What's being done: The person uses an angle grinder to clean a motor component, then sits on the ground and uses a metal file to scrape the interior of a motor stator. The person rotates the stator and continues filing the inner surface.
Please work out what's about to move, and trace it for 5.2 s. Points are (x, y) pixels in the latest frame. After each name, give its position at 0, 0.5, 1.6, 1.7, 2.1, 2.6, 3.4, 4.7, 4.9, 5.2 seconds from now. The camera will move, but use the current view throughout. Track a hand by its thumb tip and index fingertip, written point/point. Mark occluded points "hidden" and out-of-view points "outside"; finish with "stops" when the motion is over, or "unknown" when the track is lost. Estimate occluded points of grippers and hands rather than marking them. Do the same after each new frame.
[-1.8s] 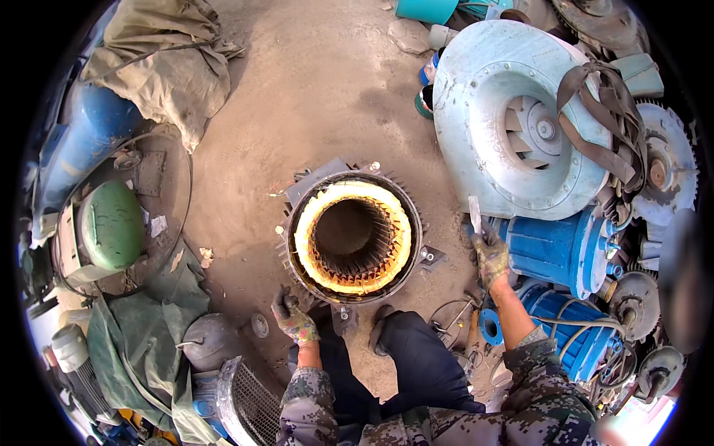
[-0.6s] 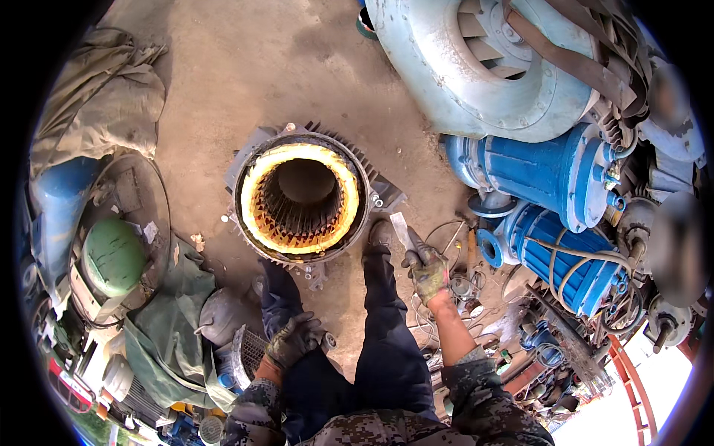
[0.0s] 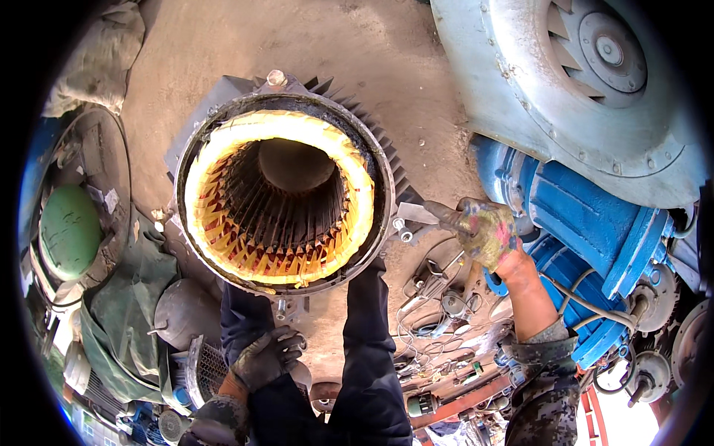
flat metal file (scraper blade): (425, 215) (427, 219) (406, 215) (420, 229) (411, 217) (406, 218) (403, 184) (383, 154) (346, 121) (337, 108)
left hand: (267, 334)/(289, 331) (259, 326)/(281, 327) (266, 322)/(287, 324) (265, 320)/(287, 323) (264, 324)/(285, 326) (267, 326)/(288, 330) (262, 324)/(282, 324) (255, 323)/(274, 320) stops
right hand: (470, 230)/(463, 218) (471, 225)/(452, 213) (445, 239)/(434, 214) (448, 244)/(440, 223) (451, 246)/(445, 221) (444, 244)/(424, 215) (412, 211)/(415, 178) (386, 170)/(387, 138) (365, 146)/(368, 120) (355, 135)/(356, 109)

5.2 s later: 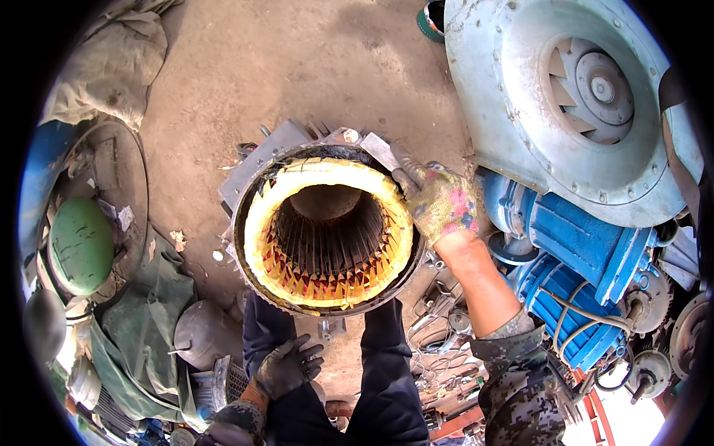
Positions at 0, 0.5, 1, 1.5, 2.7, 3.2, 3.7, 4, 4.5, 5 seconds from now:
flat metal file (scraper blade): (385, 156) (406, 173) (407, 173) (424, 191) (446, 256) (441, 278) (419, 282) (406, 312) (423, 296) (378, 351)
left hand: (290, 342)/(308, 340) (288, 342)/(307, 338) (288, 341)/(306, 338) (288, 341)/(307, 339) (286, 343)/(306, 340) (284, 342)/(305, 339) (268, 337)/(292, 334) (261, 344)/(282, 341) (337, 372)/(346, 366) (349, 362)/(351, 350)
right hand: (402, 182)/(399, 157) (413, 188)/(411, 165) (426, 192)/(423, 166) (436, 214)/(437, 188) (451, 276)/(458, 253) (437, 305)/(450, 279) (411, 307)/(424, 287) (392, 331)/(412, 310) (437, 326)/(435, 290) (385, 367)/(388, 343)

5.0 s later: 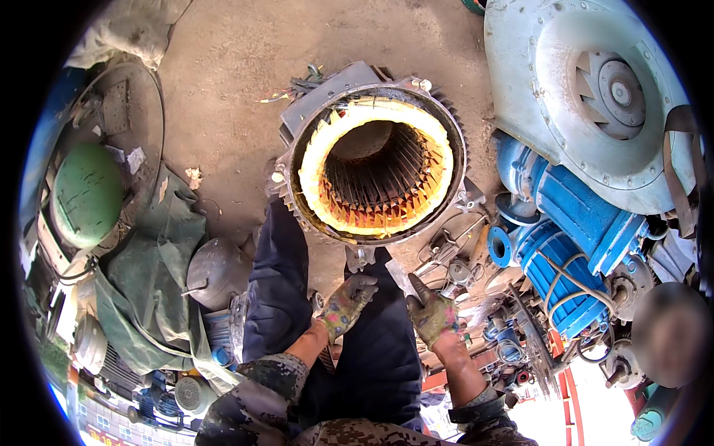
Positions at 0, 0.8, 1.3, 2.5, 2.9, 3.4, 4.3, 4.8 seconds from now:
flat metal file (scraper blade): (403, 282) (459, 246) (467, 186) (469, 175) (466, 181) (457, 194) (461, 191) (447, 213)
left hand: (374, 293)/(375, 282) (463, 275)/(459, 230) (504, 215)/(471, 182) (511, 208)/(474, 176) (506, 207)/(468, 179) (497, 217)/(460, 185) (497, 218)/(462, 187) (479, 239)/(448, 208)
right hand: (410, 298)/(412, 276) (470, 259)/(467, 233) (505, 176)/(486, 174) (479, 172)/(473, 170) (480, 179)/(473, 175) (474, 180)/(469, 177) (479, 185)/(474, 182) (461, 207)/(461, 204)

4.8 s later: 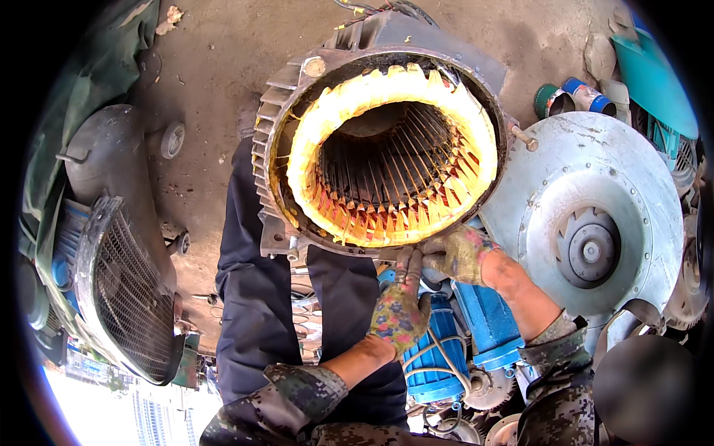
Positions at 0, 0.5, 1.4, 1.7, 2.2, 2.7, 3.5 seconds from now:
flat metal file (scraper blade): (408, 252) (387, 251) (379, 252) (379, 253) (352, 250) (387, 256) (352, 248)
left hand: (424, 296)/(414, 249) (397, 298)/(396, 254) (391, 301)/(389, 259) (397, 297)/(392, 256) (381, 294)/(374, 252) (405, 295)/(402, 256) (375, 289)/(372, 252)
right hand: (429, 258)/(427, 253) (411, 265)/(408, 257) (402, 268)/(401, 266) (407, 271)/(403, 265) (377, 271)/(377, 263) (407, 271)/(404, 263) (377, 269)/(376, 263)

